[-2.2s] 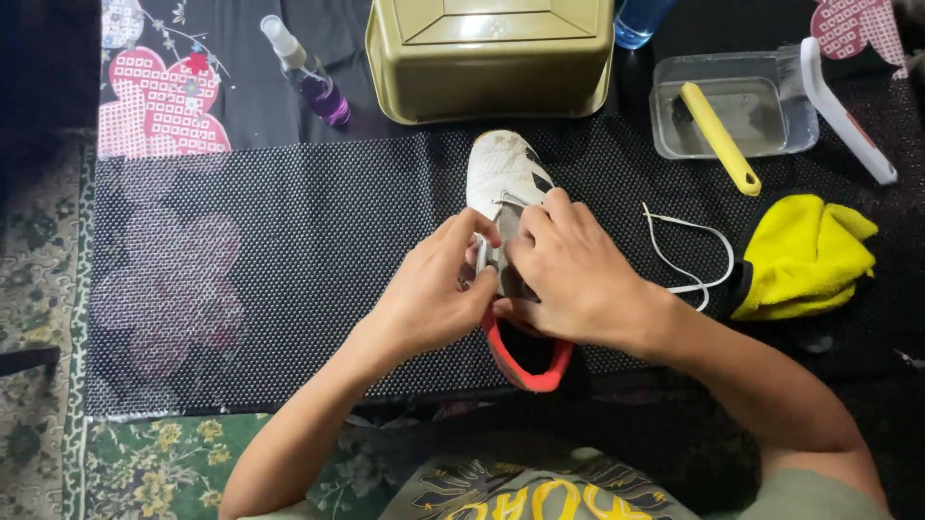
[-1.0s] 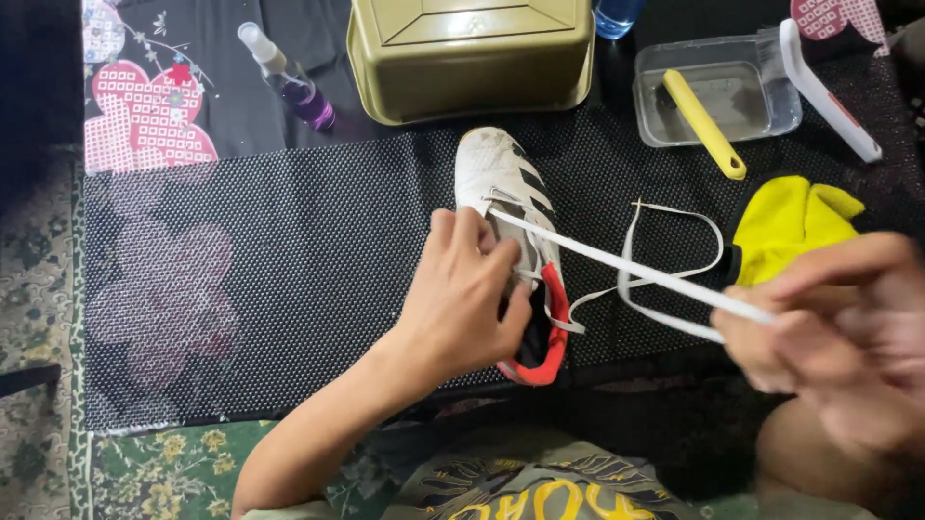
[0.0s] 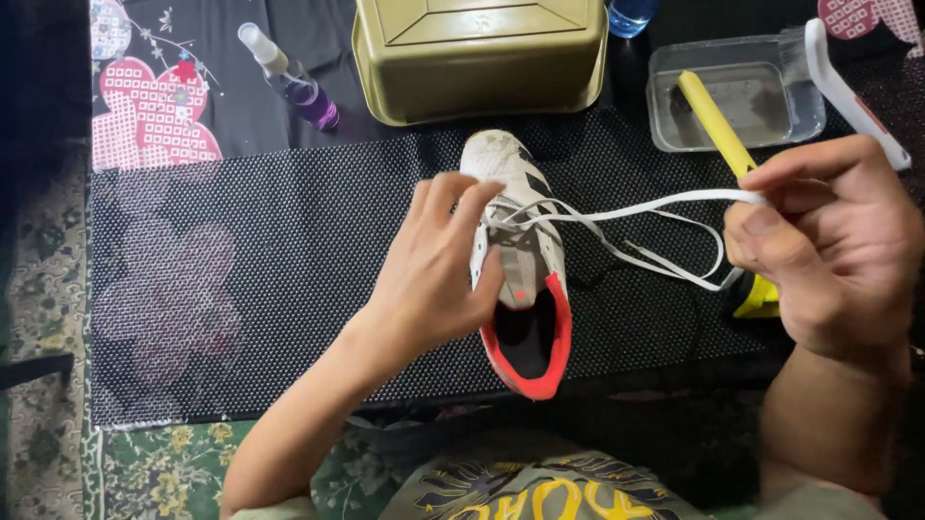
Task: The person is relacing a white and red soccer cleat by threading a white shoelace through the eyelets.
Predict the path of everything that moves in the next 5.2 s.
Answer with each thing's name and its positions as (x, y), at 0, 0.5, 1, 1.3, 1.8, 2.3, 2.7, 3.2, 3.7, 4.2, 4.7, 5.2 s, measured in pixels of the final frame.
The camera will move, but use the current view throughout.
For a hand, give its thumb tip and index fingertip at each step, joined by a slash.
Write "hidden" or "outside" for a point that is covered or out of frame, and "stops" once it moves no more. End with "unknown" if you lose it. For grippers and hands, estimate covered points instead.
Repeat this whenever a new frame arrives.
white shoelace: (622, 217) (614, 226) (523, 226) (493, 231) (516, 225) (516, 176) (523, 154) (495, 141) (551, 152) (534, 184) (531, 191) (536, 202)
left hand: (495, 248)/(501, 200) (504, 261)/(464, 260) (239, 366)/(225, 331) (150, 307)/(116, 297) (496, 266)/(496, 206) (497, 166)/(507, 155) (490, 150)/(494, 121) (494, 126)/(495, 120) (548, 139)/(545, 124) (527, 259)/(515, 249) (530, 249)/(520, 242) (533, 245)/(527, 233)
right hand: (749, 207)/(761, 185) (743, 202)/(746, 182) (738, 187)/(747, 169) (786, 187)/(796, 163) (823, 256)/(858, 197) (808, 241)/(788, 226) (888, 325)/(869, 306) outside (656, 224)/(639, 247) (563, 216)/(565, 208) (556, 221)/(550, 221) (556, 224)/(555, 228)

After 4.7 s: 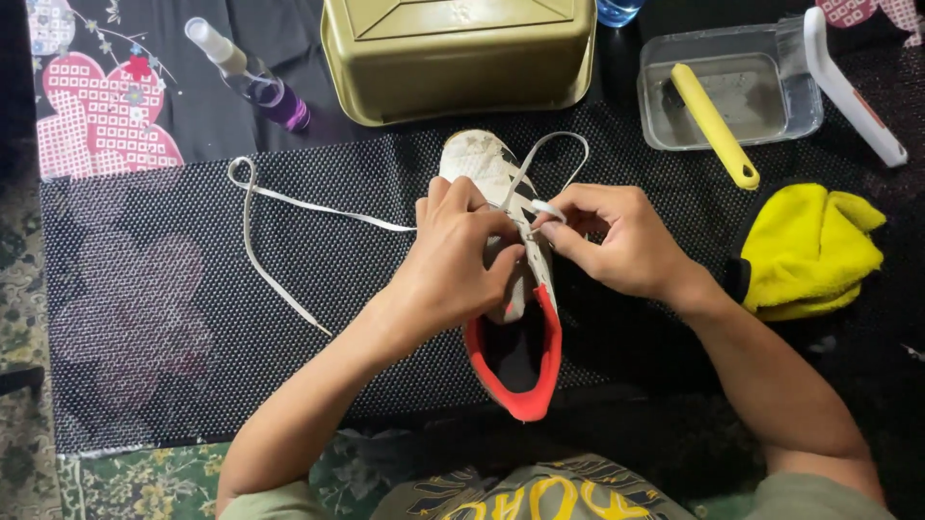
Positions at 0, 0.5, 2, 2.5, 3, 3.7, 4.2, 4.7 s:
white shoelace: (517, 195) (523, 207) (520, 206) (509, 223) (497, 234) (465, 252) (450, 254) (427, 256)
left hand: (517, 256)/(506, 249) (520, 252)/(514, 239) (512, 257)/(505, 245) (490, 262)/(478, 262) (436, 290)/(438, 296) (213, 416)/(209, 422) outside/(14, 495) outside
right hand: (544, 227)/(538, 226) (544, 230)/(543, 235) (551, 211)/(554, 234) (564, 214)/(556, 219) (636, 164)/(626, 167) (579, 174)/(591, 195) (588, 179)/(585, 186) (540, 224)/(541, 225)

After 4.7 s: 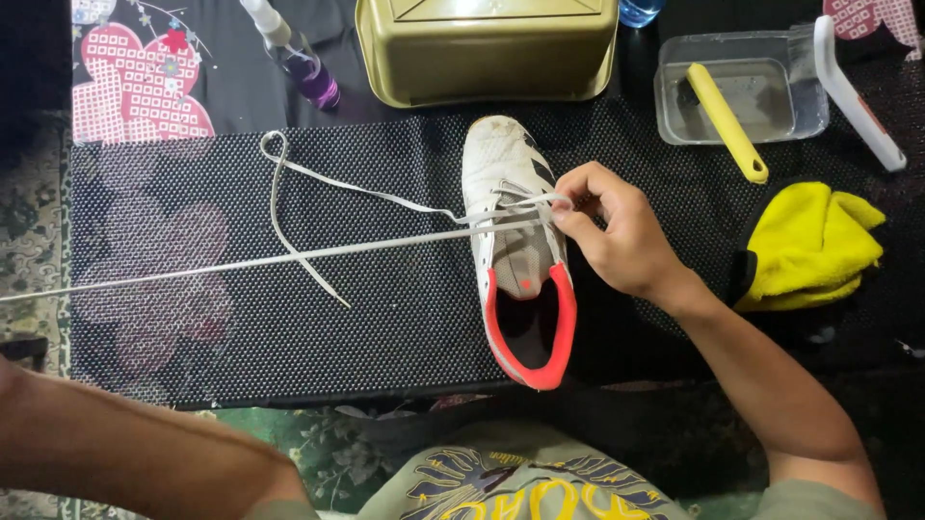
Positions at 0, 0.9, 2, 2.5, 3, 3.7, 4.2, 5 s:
white shoelace: (455, 228) (479, 220) (466, 225) (473, 221) (481, 222) (485, 219) (469, 220) (465, 229)
left hand: outside/(11, 240) (485, 249)/(468, 239) (442, 266)/(437, 265) (480, 275)/(474, 268) (463, 275)/(458, 271) (474, 290)/(473, 293) (449, 236)/(458, 216) (460, 240)/(446, 242)
right hand: (558, 209)/(559, 211) (529, 253)/(553, 200) (547, 270)/(579, 267) (515, 225)/(531, 218) (529, 184)/(544, 166) (522, 154)/(531, 134) (556, 240)/(558, 211) (485, 291)/(472, 281)

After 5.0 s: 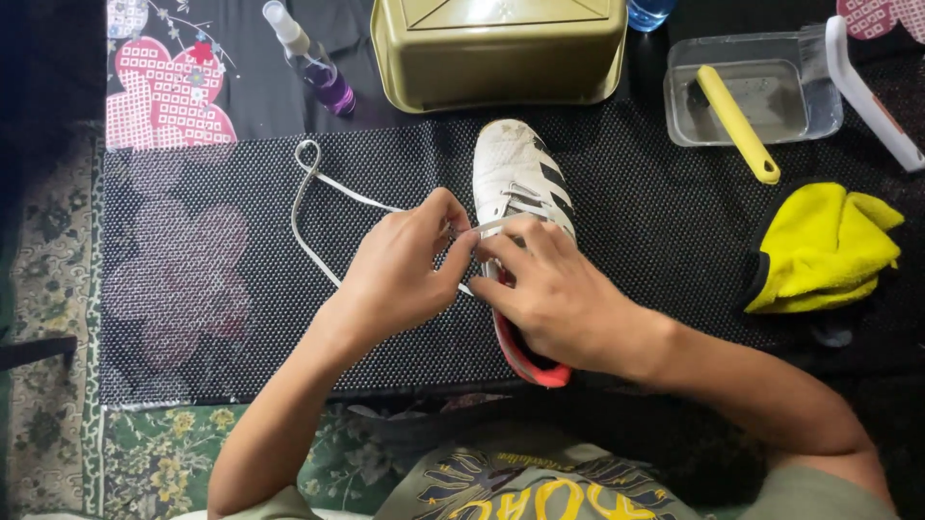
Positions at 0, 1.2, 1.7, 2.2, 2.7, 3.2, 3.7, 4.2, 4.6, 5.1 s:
white shoelace: (477, 228) (511, 172) (521, 165) (518, 196) (530, 182) (520, 184) (532, 181) (532, 183) (528, 187) (530, 193)
left hand: (472, 239)/(459, 241) (513, 199)/(512, 176) (436, 169)/(459, 196) (495, 172)/(506, 207) (502, 190)/(506, 225) (496, 183)/(502, 216) (498, 188)/(506, 222) (486, 178)/(480, 210) (488, 187)/(474, 216) (492, 190)/(480, 218)
right hand: (496, 289)/(484, 279) (542, 134)/(533, 110) (587, 85)/(583, 72) (521, 180)/(511, 178) (650, 71)/(656, 78) (556, 130)/(534, 129) (685, 106)/(663, 118) (664, 102)/(642, 113) (638, 98)/(640, 116) (632, 111)/(628, 132)

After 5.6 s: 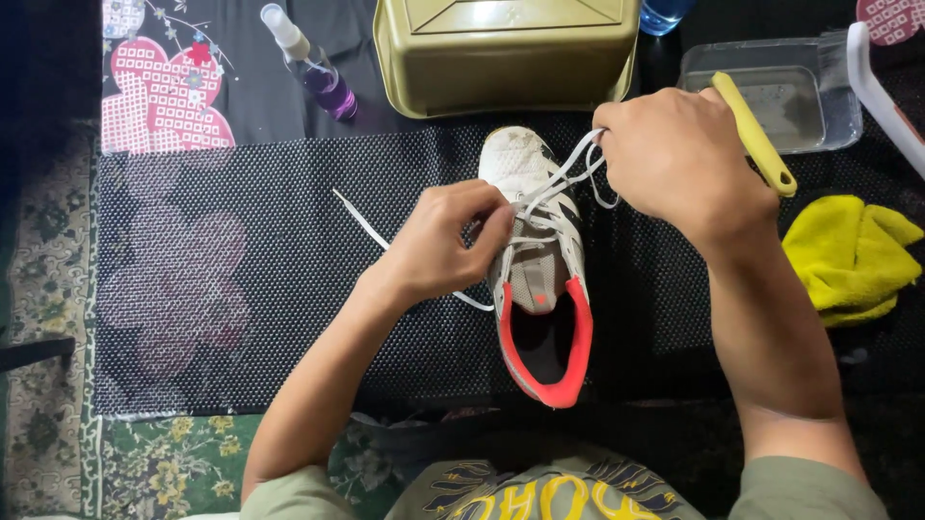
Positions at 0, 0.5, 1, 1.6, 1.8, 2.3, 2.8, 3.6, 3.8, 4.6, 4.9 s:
white shoelace: (538, 199) (537, 204) (520, 203) (511, 205) (510, 205) (526, 211) (541, 228) (538, 214) (536, 211) (541, 224) (538, 223)
left hand: (514, 212)/(495, 237) (511, 208)/(500, 232) (507, 238)/(488, 234) (513, 258)/(497, 228) (510, 261)/(496, 230) (508, 254)/(498, 227) (503, 250)/(490, 230) (512, 241)/(503, 224) (504, 220)/(500, 220) (498, 205)/(481, 219) (486, 189)/(471, 206)
right hand: (606, 133)/(617, 153) (591, 146)/(595, 150) (532, 246)/(534, 230) (513, 239)/(523, 225) (511, 239)/(521, 231) (544, 249)/(562, 261) (756, 301)/(780, 325) (574, 247)/(587, 249) (583, 268)/(602, 274) (658, 283)/(671, 298) (674, 281)/(684, 293)

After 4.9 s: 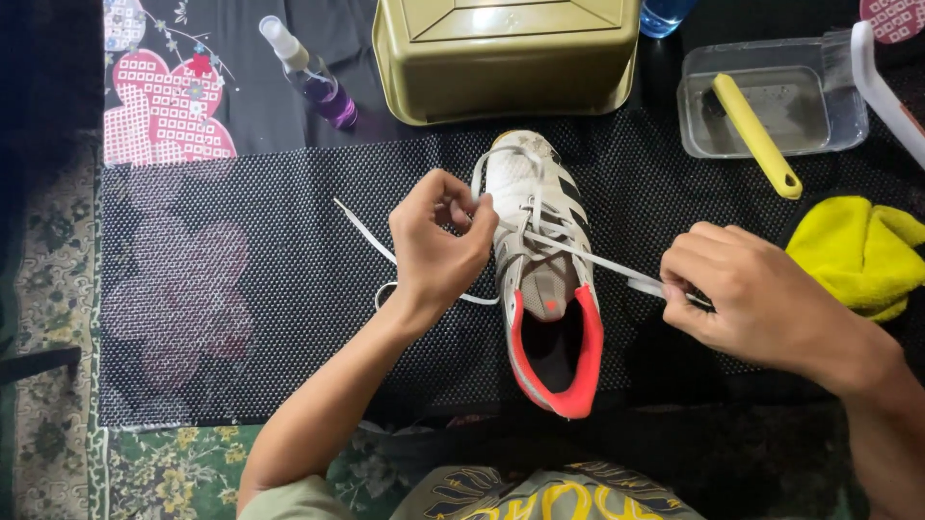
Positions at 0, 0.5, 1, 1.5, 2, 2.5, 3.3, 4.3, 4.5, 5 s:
white shoelace: (538, 231) (531, 232) (528, 229) (528, 232) (550, 238) (557, 236) (557, 238) (540, 243) stops
left hand: (485, 198)/(470, 216) (441, 163)/(425, 184) (461, 172)/(437, 168) (453, 178)/(435, 158) (490, 200)/(469, 181) (501, 238)/(492, 205) (513, 265)/(511, 188) (518, 268)/(491, 251) (506, 259)/(493, 254) (496, 242)/(487, 238)
right hand: (676, 287)/(687, 299) (683, 293)/(699, 297) (593, 265)/(593, 242) (610, 273)/(623, 284) (760, 269)/(765, 284) (691, 251)/(705, 261) (638, 251)/(654, 267) (578, 272)/(588, 261) (579, 258)/(584, 262) (592, 240)/(591, 237)

